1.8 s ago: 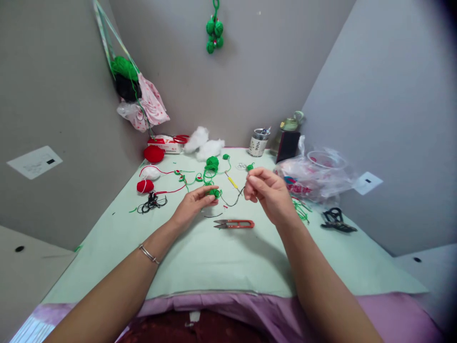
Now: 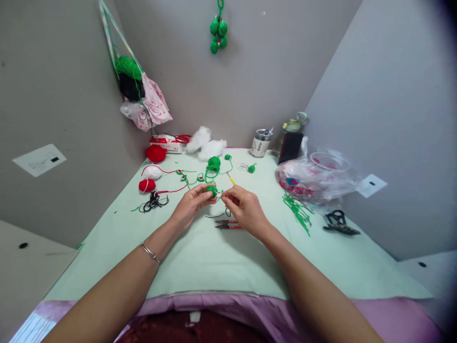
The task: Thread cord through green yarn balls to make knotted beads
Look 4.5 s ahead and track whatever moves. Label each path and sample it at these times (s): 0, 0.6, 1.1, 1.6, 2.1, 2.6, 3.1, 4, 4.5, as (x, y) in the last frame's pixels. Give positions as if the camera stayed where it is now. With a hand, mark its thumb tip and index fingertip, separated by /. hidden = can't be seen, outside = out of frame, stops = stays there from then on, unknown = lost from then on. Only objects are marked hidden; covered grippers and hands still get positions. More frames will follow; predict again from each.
green yarn ball: (212, 191) (212, 191) (212, 193) (212, 193) (211, 192) (214, 195) (217, 201) (221, 209) (218, 198)
black cord with needle: (227, 210) (223, 213) (219, 213) (217, 212) (218, 212) (217, 211) (218, 217) (258, 187) (232, 208)
left hand: (214, 193)/(217, 187) (215, 195)/(214, 188) (215, 195)/(210, 191) (215, 196)/(209, 191) (214, 194)/(208, 190) (218, 199)/(212, 193) (222, 205)/(221, 198) (223, 213)/(226, 209) (219, 197)/(221, 192)
right hand: (224, 198)/(222, 202) (220, 201)/(220, 205) (217, 201)/(218, 205) (217, 200)/(216, 203) (219, 201)/(214, 199) (218, 200)/(223, 199) (222, 196)/(223, 200) (296, 158)/(301, 165) (230, 193)/(226, 195)

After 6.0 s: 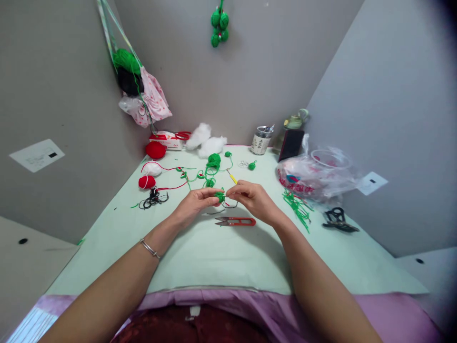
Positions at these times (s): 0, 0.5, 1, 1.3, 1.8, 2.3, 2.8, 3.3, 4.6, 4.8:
black cord with needle: (231, 205) (233, 207) (230, 207) (227, 207) (227, 207) (226, 206) (223, 196) (248, 188) (227, 204) (227, 207)
right hand: (231, 195)/(225, 197) (233, 198)/(228, 200) (228, 196)/(226, 199) (230, 196)/(224, 195) (228, 195)/(225, 197) (226, 196)/(224, 196) (224, 194)/(222, 197) (284, 165)/(280, 174) (229, 197)/(227, 200) (227, 198)/(227, 202)

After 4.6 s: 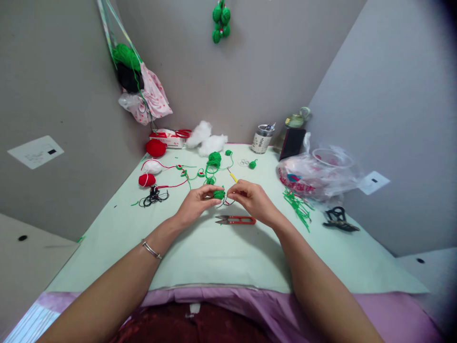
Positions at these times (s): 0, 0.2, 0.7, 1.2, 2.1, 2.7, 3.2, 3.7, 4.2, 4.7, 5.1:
green yarn ball: (219, 194) (221, 197) (218, 192) (216, 193) (226, 206) (223, 202) (223, 199) (216, 193) (211, 189) (212, 193) (216, 196)
orange thread snips: (236, 220) (236, 220) (236, 220) (236, 220) (236, 220) (236, 220) (236, 220) (236, 220) (234, 220) (236, 194) (226, 198)
black cord with needle: (228, 202) (227, 206) (226, 201) (220, 203) (234, 197) (247, 184) (245, 185) (239, 185) (223, 190) (222, 188) (208, 194)
left hand: (222, 202)/(225, 190) (224, 203)/(227, 193) (223, 199)/(219, 191) (221, 197)/(222, 188) (230, 207)/(226, 201) (221, 196)/(230, 195) (224, 202)/(228, 197) (216, 191)/(221, 189) (211, 188)/(215, 181) (215, 197)/(218, 181) (220, 201)/(224, 185)
right hand: (230, 195)/(227, 199) (228, 197)/(228, 201) (229, 195)/(227, 197) (223, 193)/(227, 192) (236, 177)/(241, 186) (263, 169)/(265, 169) (261, 168)/(263, 171) (255, 176)/(255, 176) (237, 227)/(233, 220) (233, 186)/(236, 199) (223, 195)/(233, 206)

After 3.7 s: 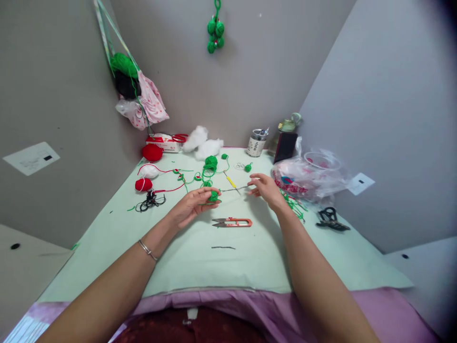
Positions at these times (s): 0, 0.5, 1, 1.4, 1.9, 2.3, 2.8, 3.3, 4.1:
green yarn ball: (213, 196) (208, 193) (209, 196) (213, 199) (209, 199) (195, 191) (179, 192) (161, 194) (161, 194)
orange thread snips: (233, 222) (230, 222) (232, 197) (222, 201) (233, 205) (230, 217) (240, 216) stops
black cord with needle: (236, 189) (220, 193) (218, 191) (205, 198) (218, 193) (215, 191) (212, 180) (224, 176) (233, 181)
left hand: (213, 194)/(218, 192) (208, 192)/(211, 185) (212, 201)/(215, 184) (217, 205)/(221, 188) (213, 204)/(218, 186) (199, 197)/(207, 182) (195, 181)/(192, 181) (199, 183)/(196, 183) (205, 192)/(201, 197)
right hand: (251, 179)/(250, 179) (234, 230)/(230, 223) (229, 189)/(233, 202) (220, 198)/(229, 209) (226, 200)/(226, 211) (227, 198)/(224, 200) (234, 186)/(228, 183) (251, 171)/(249, 169) (263, 165)/(263, 162)

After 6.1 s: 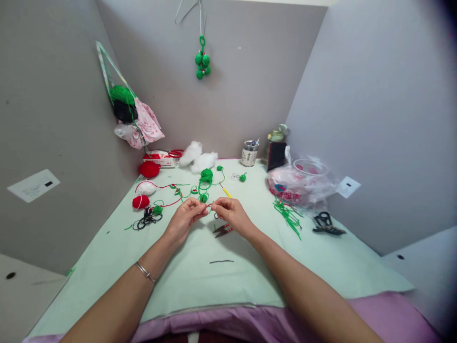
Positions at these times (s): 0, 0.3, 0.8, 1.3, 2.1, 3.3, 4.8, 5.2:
green yarn ball: (243, 177) (243, 177) (243, 177) (243, 177) (243, 177) (239, 179) (204, 202) (204, 203)
black cord with needle: (215, 212) (222, 206) (205, 208) (214, 213) (217, 205) (232, 196) (216, 216) (212, 219)
left hand: (206, 205)/(200, 208) (207, 207)/(204, 203) (197, 197)/(200, 199) (211, 213)/(207, 217) (199, 200)/(192, 199) (209, 208)/(209, 204) (200, 203)/(201, 198) (202, 202)/(202, 198)
right hand: (212, 206)/(213, 212) (220, 198)/(220, 203) (208, 213)/(204, 218) (213, 205)/(213, 211) (219, 197)/(218, 201) (237, 173)/(238, 172) (212, 207)/(211, 211) (211, 210)/(211, 216)

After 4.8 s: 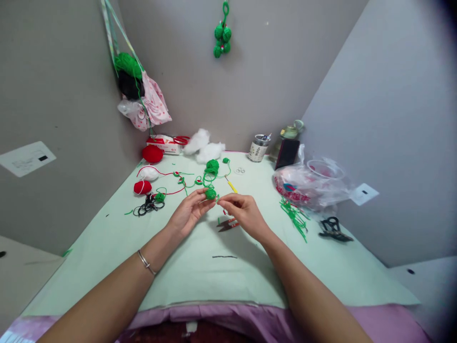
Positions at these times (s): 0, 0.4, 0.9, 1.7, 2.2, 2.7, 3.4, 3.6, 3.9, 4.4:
green yarn ball: (211, 194) (212, 196) (213, 198) (214, 195) (211, 195) (215, 198) (216, 200) (216, 200) (216, 202) (212, 210)
left hand: (206, 195)/(208, 190) (209, 194)/(210, 190) (216, 199)/(210, 195) (196, 184)/(198, 185) (211, 194)/(211, 189) (216, 200)/(214, 194) (218, 202)/(214, 196) (219, 203)/(215, 197) (220, 204)/(218, 199) (214, 214)/(215, 208)

